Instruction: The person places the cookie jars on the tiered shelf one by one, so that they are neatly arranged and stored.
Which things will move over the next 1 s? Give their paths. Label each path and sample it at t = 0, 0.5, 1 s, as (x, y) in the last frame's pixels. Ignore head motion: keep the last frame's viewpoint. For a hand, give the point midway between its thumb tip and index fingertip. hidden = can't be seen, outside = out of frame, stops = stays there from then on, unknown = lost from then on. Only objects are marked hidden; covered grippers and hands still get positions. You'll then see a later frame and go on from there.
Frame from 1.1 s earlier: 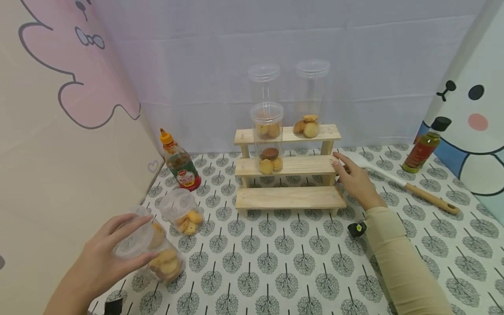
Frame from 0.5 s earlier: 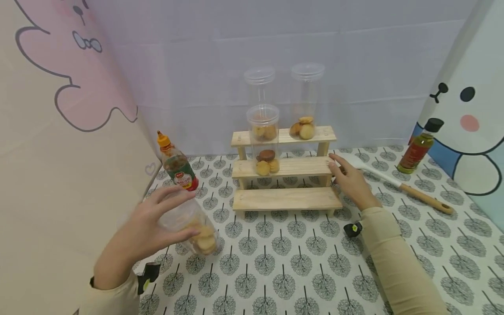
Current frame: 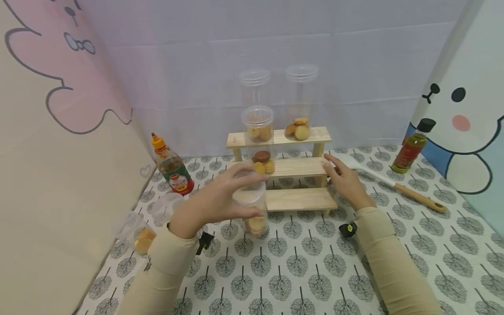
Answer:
tall clear jar with star cookies: (254, 211) (293, 182) hidden
left hand: (263, 198) (309, 168) unknown

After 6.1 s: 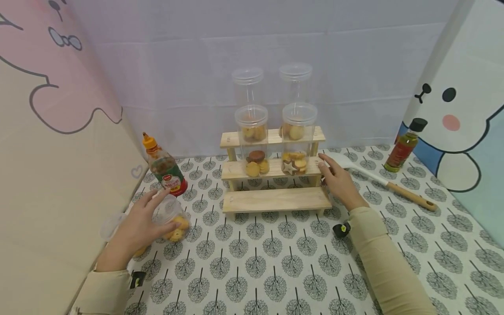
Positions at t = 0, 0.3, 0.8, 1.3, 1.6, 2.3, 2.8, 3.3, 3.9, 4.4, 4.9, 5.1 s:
short clear jar of yellow cookies: (172, 220) (173, 220) (173, 219) (173, 219) (173, 219) (187, 211) (223, 194) (253, 193) (265, 193) (263, 192) stops
left hand: (173, 206) (173, 207) (173, 207) (174, 206) (174, 207) (190, 200) (227, 185) (259, 186) (272, 186) (270, 185) (267, 184) (265, 183)

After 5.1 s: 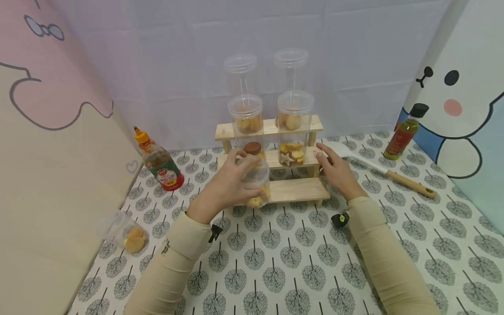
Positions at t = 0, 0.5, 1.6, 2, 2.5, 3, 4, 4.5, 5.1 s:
left hand: (262, 177) (262, 176) (234, 182) (196, 188) (139, 205) (120, 218) (124, 219) stops

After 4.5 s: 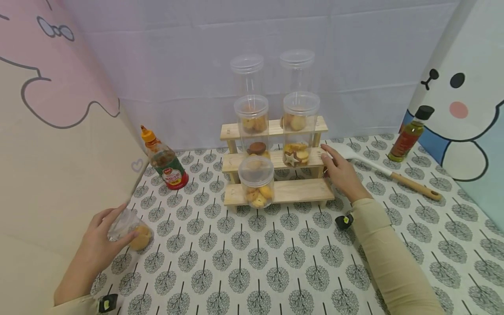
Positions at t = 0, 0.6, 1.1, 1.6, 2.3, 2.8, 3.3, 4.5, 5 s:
short clear jar of round cookies: (131, 230) (131, 231) (145, 227) (177, 220) (251, 211) (292, 208) (309, 185) (308, 178) (308, 179)
left hand: (129, 217) (131, 218) (146, 214) (179, 208) (252, 205) (296, 203) (316, 182) (315, 175) (315, 174)

